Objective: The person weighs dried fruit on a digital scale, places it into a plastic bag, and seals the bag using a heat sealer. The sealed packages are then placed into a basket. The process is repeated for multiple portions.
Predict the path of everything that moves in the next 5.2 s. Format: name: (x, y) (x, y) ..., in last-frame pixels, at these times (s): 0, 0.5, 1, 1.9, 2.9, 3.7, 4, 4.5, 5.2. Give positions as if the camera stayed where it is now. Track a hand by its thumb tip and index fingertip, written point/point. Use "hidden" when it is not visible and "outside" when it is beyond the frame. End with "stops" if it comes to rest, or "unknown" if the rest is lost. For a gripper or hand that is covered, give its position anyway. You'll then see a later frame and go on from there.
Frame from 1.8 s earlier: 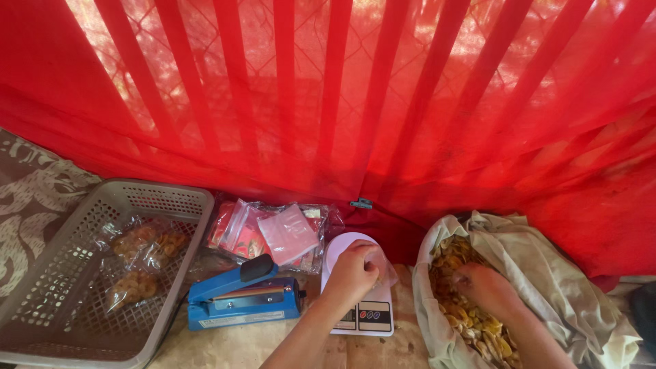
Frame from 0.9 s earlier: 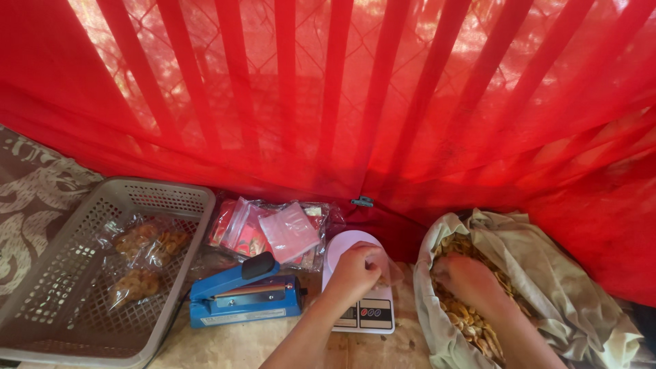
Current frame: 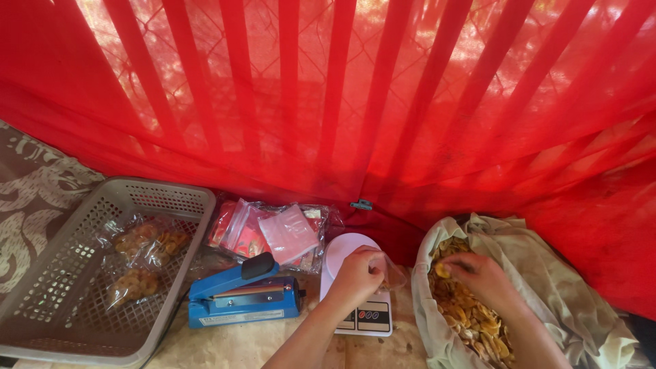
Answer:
small clear plastic bag of dried fruit: (391, 273) (369, 274) (360, 255) (358, 260) (360, 254) (367, 258) (371, 259) (368, 249) (370, 252)
yellow dried fruit slice: (442, 271) (374, 274) hidden hidden hidden hidden hidden hidden hidden
yellow dried fruit slice: hidden hidden hidden hidden hidden (446, 273) (393, 250) hidden hidden
left hand: (378, 271)/(385, 255) (362, 264)/(370, 249) (349, 269)/(361, 255) (348, 286)/(359, 277) (353, 273)/(363, 262) (359, 258)/(373, 241) (368, 257)/(374, 242) (360, 245)/(369, 228) (361, 248)/(370, 232)
right hand: (447, 268)/(443, 263) (382, 274)/(378, 267) (374, 261)/(372, 257) (495, 265)/(490, 254) (450, 280)/(448, 275) (447, 268)/(447, 266) (404, 256)/(399, 246) (446, 276)/(445, 275) (455, 269)/(442, 263)

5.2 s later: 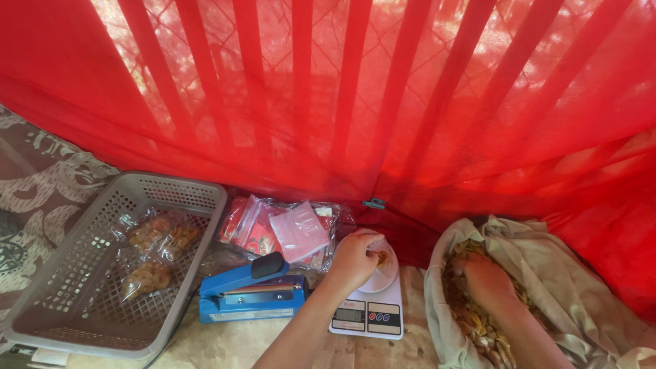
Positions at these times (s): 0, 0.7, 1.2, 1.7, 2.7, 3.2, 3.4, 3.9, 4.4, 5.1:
small clear plastic bag of dried fruit: (380, 257) (380, 260) (374, 256) (365, 265) (363, 259) (365, 259) stops
left hand: (371, 254)/(381, 237) (379, 264)/(381, 245) (364, 256)/(375, 238) (365, 268)/(375, 265) (367, 297)/(381, 289) (357, 281)/(369, 270) (352, 274)/(363, 263) stops
right hand: (470, 277)/(456, 270) (393, 256)/(390, 249) (395, 256)/(385, 243) (414, 276)/(405, 268) (464, 283)/(458, 276) (449, 285)/(449, 280) (420, 300)/(417, 291) (432, 302)/(430, 299) (411, 318)/(411, 317) (452, 284)/(452, 281)

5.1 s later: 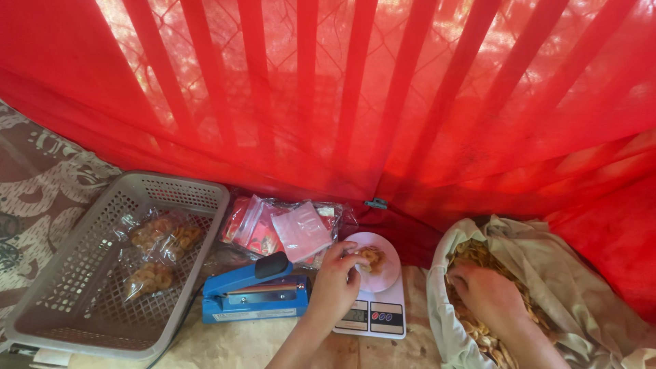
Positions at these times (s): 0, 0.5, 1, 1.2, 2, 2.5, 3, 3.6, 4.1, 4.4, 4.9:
small clear plastic bag of dried fruit: (370, 260) (369, 258) (368, 259) (370, 261) (371, 264) (369, 264) (367, 264) (392, 273) (405, 262) (398, 248) (399, 239)
left hand: (353, 273)/(365, 262) (362, 282)/(373, 275) (371, 305)/(386, 291) (362, 297)/(377, 285) (350, 283)/(362, 273) (351, 282)/(363, 272) (379, 313)/(377, 308) (371, 276)/(365, 270) (396, 262)/(391, 255) (383, 237)/(377, 214) (365, 248)/(371, 247)
right hand: (454, 282)/(454, 279) (478, 301)/(469, 291) (475, 289)/(465, 279) (475, 288)/(468, 277) (420, 271)/(424, 263) (505, 267)/(502, 256) (414, 318)/(392, 291) (411, 273)/(413, 270) (439, 251)/(440, 217) (423, 239)/(417, 234) (429, 232)/(425, 231)

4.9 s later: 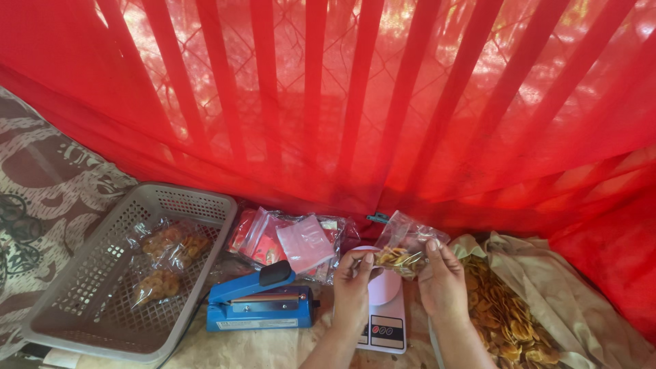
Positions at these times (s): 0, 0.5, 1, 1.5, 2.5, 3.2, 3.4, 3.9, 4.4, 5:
small clear plastic bag of dried fruit: (404, 249) (394, 263) (395, 263) (403, 262) (401, 266) (377, 276) (334, 266) hidden hidden (255, 302)
left hand: (370, 257)/(376, 256) (372, 246)/(377, 246) (370, 245)/(374, 244) (378, 252)/(380, 247) (382, 249)/(385, 247) (320, 284)/(328, 274) (293, 315)/(291, 300) (258, 315)/(255, 303) (259, 314)/(256, 300) (265, 314)/(261, 303)
right hand: (433, 243)/(429, 242) (420, 251)/(406, 249) (422, 250)/(410, 244) (434, 248)/(421, 244) (427, 250)/(412, 248) (389, 250)/(378, 248) (341, 249)/(332, 250) (271, 290)/(264, 282) (280, 309)/(262, 302) (284, 310)/(267, 305)

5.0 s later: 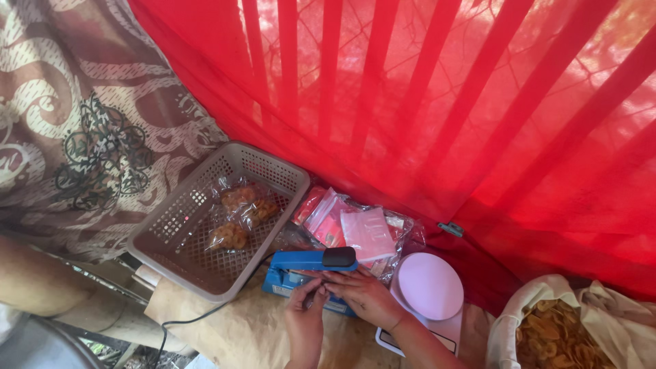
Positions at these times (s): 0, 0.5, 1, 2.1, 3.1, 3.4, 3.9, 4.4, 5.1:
left hand: (322, 292)/(320, 281) (323, 291)/(316, 279) (324, 293)/(317, 280) (324, 293)/(300, 276) (315, 287)/(308, 280) (321, 290)/(308, 280) (324, 292)/(306, 280) (324, 289)/(308, 278) (323, 290)/(301, 280)
right hand: (342, 295)/(327, 285) (342, 309)/(354, 259) (334, 313)/(334, 268) (348, 289)/(338, 269) (350, 288)/(340, 271) (349, 287)/(339, 270) (350, 290)/(340, 272) (344, 280)/(327, 259) (345, 295)/(334, 276)

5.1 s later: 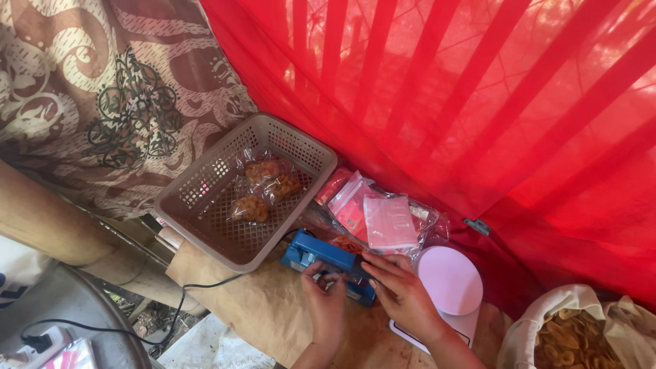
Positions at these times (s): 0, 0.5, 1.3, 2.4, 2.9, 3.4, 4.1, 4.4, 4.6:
small clear plastic bag of dried fruit: (341, 264) (343, 260) (343, 259) (421, 285) (456, 300) (450, 299) (431, 282) (449, 309) (450, 313)
left hand: (344, 276)/(323, 264) (334, 276)/(337, 276) (344, 275)/(347, 282) (427, 281)/(427, 292) (450, 299)/(450, 282) (442, 292)/(445, 282) (431, 284)/(428, 270) (441, 316)/(447, 305) (439, 316)/(446, 307)
right hand: (370, 284)/(362, 264) (372, 284)/(365, 268) (371, 284)/(366, 269) (422, 319)/(427, 270) (459, 307)/(449, 286) (452, 303)/(439, 286) (428, 301)/(424, 280) (450, 323)/(445, 305) (454, 326)/(447, 311)

